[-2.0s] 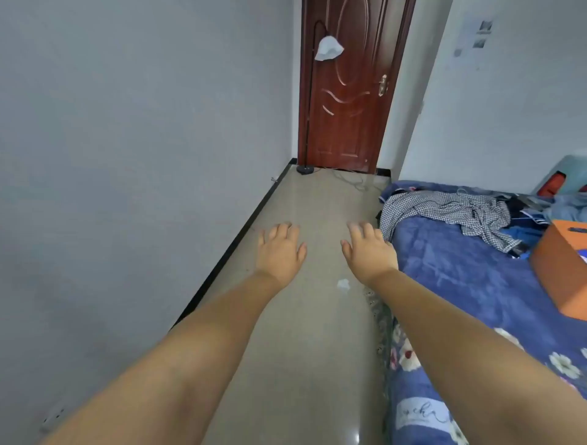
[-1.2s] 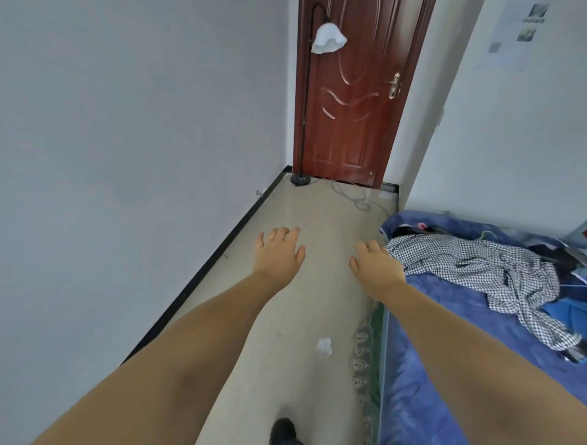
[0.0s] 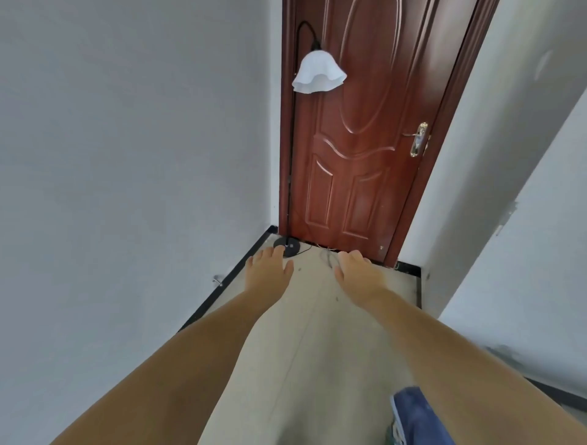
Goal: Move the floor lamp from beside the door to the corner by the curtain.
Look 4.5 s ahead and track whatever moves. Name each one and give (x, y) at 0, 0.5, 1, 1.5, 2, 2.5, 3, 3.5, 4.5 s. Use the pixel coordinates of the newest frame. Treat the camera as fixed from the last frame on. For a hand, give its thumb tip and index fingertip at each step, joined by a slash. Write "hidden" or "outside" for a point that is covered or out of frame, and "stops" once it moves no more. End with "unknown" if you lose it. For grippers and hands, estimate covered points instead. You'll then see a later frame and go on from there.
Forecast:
black floor lamp with white shade: (293, 142) (293, 142) (293, 142) (293, 142) (293, 142) (290, 161) (282, 157) (270, 129) (200, 178)
black lamp power cord with inline switch: (305, 250) (305, 250) (305, 250) (305, 250) (305, 250) (282, 217) (283, 214) (266, 198) (151, 294)
left hand: (288, 260)/(281, 249) (315, 187)/(311, 186) (312, 161)/(307, 162) (308, 165)/(304, 170) (293, 178)/(282, 179) (287, 177)/(288, 178) (285, 179)/(286, 179) (274, 154)/(275, 153) (215, 215)/(218, 215)
right hand: (338, 264)/(343, 262) (350, 192)/(354, 193) (334, 168)/(335, 169) (325, 170)/(326, 173) (305, 210)/(307, 206) (297, 203)/(297, 209) (282, 196)/(283, 199) (273, 180)/(278, 183) (222, 269)/(226, 272)

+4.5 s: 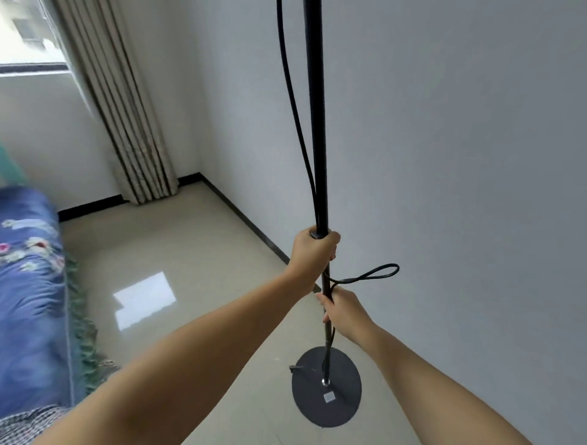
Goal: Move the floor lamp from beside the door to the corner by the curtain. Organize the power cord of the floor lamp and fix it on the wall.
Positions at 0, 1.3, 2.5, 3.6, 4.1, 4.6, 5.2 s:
black floor lamp with white shade: (321, 184) (141, 67) (168, 100) (179, 127) stops
black lamp power cord with inline switch: (362, 276) (190, 133) (191, 136) (214, 147) (220, 146) (221, 149) (220, 151)
left hand: (333, 243)/(330, 244) (151, 91)/(150, 93) (172, 115)/(170, 115) (194, 139)/(194, 138) (208, 139)/(208, 140) (204, 141)/(204, 142) (211, 143)/(212, 144)
right hand: (317, 292)/(319, 302) (159, 129)/(161, 133) (175, 138)/(174, 136) (208, 150)/(206, 151) (213, 144)/(211, 148) (214, 146)/(210, 149) (214, 153)/(211, 155)

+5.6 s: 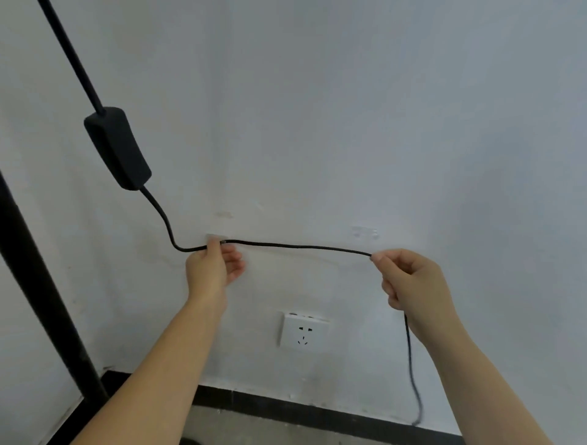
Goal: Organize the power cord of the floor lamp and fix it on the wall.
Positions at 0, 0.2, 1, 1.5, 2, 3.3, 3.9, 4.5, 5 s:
black lamp power cord with inline switch: (298, 246) (301, 239) (317, 228) (337, 225) (335, 223) (318, 238) (309, 249) (311, 247) (311, 254)
right hand: (374, 257)/(371, 265) (385, 236)/(387, 248) (383, 252)/(371, 262) (422, 332)/(411, 332) (404, 331)/(392, 331) (370, 343)/(357, 348) (318, 390)/(315, 397) (331, 387)/(327, 383) (331, 387)/(329, 390)

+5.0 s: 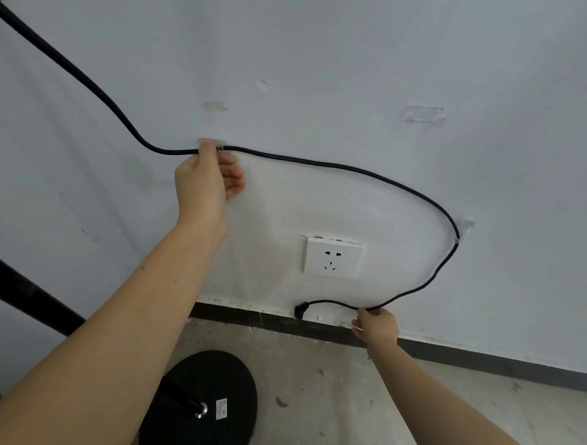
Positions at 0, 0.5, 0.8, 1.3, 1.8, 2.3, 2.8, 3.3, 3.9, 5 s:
left hand: (211, 143)/(234, 158) (214, 132)/(233, 156) (215, 134)/(235, 156) (216, 135)/(237, 156) (217, 136)/(237, 157) (219, 135)/(237, 158) (218, 129)/(240, 156) (222, 133)/(242, 159) stops
right hand: (362, 311)/(360, 313) (361, 298)/(363, 307) (364, 321)/(362, 322) (355, 308)/(355, 304) (367, 316)/(364, 310) (355, 313)/(357, 316) (352, 306)/(353, 311) (351, 306)/(348, 310) (353, 304)/(354, 306) (340, 301)/(336, 306)

